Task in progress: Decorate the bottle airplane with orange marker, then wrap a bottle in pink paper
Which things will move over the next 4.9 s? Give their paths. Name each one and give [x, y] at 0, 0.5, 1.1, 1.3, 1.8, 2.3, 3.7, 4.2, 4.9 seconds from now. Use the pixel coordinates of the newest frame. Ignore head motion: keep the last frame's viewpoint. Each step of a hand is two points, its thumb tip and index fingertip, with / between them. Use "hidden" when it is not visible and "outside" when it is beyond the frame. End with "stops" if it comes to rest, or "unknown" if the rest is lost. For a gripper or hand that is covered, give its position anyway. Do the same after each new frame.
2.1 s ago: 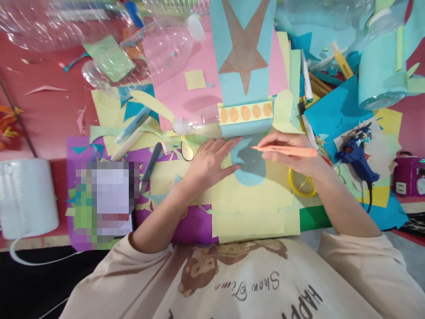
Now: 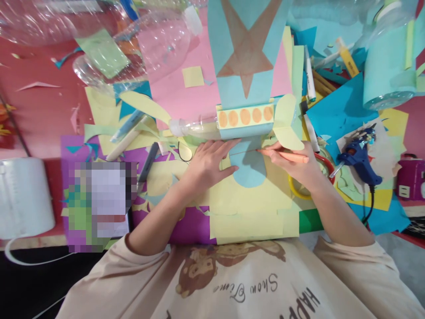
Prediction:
orange marker: [284, 155] [289, 154] [291, 158] [289, 157] [289, 158] [283, 164] [269, 185] [270, 157] [267, 154]
right hand: [268, 155]/[268, 159] [276, 152]/[271, 155] [269, 154]/[269, 154] [269, 155]/[270, 156] [270, 155]/[270, 157] [267, 160]/[265, 163] [250, 184]/[247, 186] [260, 159]/[251, 149] [257, 159]/[251, 148]

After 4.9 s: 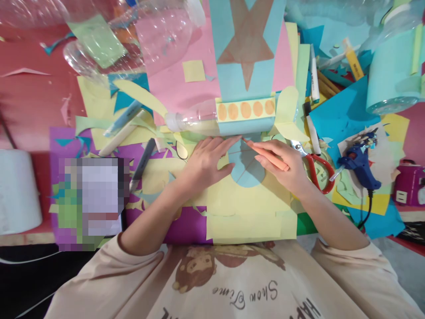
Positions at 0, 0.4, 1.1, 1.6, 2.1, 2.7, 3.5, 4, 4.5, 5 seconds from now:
orange marker: [268, 155] [267, 158] [268, 167] [266, 176] [265, 182] [270, 155] [270, 153] [269, 153] [269, 153] [272, 158]
right hand: [257, 159]/[252, 149] [256, 161]/[249, 154] [256, 167]/[249, 167] [255, 175]/[250, 179] [255, 182]/[251, 187] [260, 159]/[254, 148] [259, 158]/[254, 145] [260, 158]/[254, 145] [259, 158]/[253, 146] [260, 159]/[254, 154]

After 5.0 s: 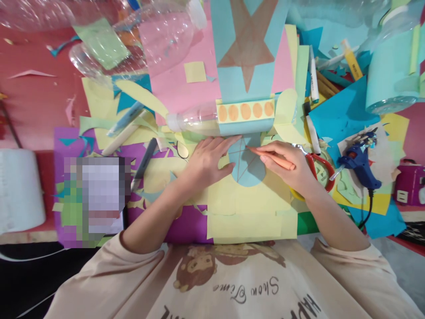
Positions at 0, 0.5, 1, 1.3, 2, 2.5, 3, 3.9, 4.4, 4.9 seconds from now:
orange marker: [272, 158] [277, 162] [282, 166] [287, 168] [299, 167] [256, 166] [258, 167] [273, 170] [280, 171] [285, 172]
right hand: [261, 159]/[254, 154] [265, 161]/[261, 163] [270, 163]/[271, 172] [273, 164]/[281, 178] [285, 162]/[284, 175] [247, 170]/[237, 161] [250, 168]/[240, 163] [263, 170]/[260, 174] [269, 169]/[275, 182] [273, 169]/[286, 179]

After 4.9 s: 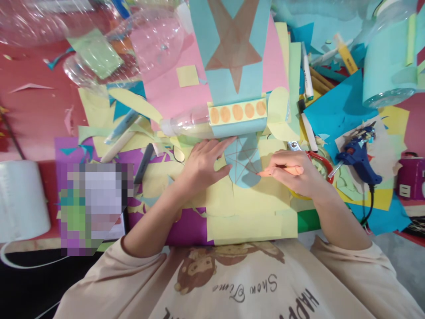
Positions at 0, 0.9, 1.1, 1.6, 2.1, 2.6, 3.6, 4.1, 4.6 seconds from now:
orange marker: [282, 172] [290, 170] [280, 165] [264, 171] [264, 175] [264, 181] [265, 172] [264, 173] [267, 168]
right hand: [270, 169]/[282, 178] [277, 164]/[281, 177] [270, 161]/[258, 165] [251, 172]/[248, 171] [251, 175]/[250, 178] [251, 181]/[253, 187] [252, 173]/[250, 175] [252, 173]/[249, 175] [254, 171]/[252, 172]

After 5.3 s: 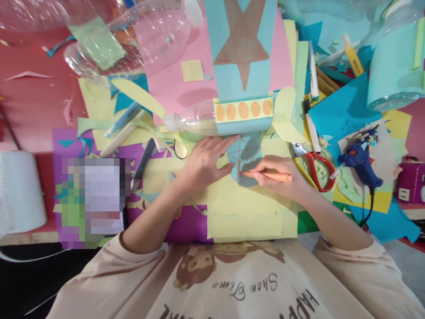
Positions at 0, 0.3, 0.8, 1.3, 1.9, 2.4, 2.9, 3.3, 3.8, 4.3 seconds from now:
orange marker: [268, 176] [267, 179] [268, 177] [269, 173] [273, 165] [271, 167] [269, 172] [269, 176] [269, 171] [272, 168]
right hand: [254, 177]/[254, 180] [255, 181]/[255, 185] [255, 178]/[255, 182] [255, 172]/[254, 176] [261, 163]/[256, 162] [255, 168]/[252, 167] [254, 171]/[251, 173] [253, 175]/[251, 179] [254, 171]/[249, 171] [255, 169]/[251, 170]

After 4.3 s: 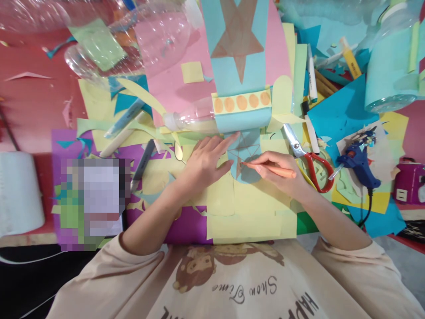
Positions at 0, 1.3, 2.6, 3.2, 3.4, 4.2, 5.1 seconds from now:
orange marker: [271, 169] [271, 167] [271, 171] [279, 161] [287, 159] [271, 161] [273, 161]
right hand: [255, 170]/[250, 171] [255, 168]/[251, 168] [255, 171]/[252, 174] [264, 158]/[256, 153] [258, 155]/[259, 158] [249, 161]/[260, 167] [249, 160]/[256, 164]

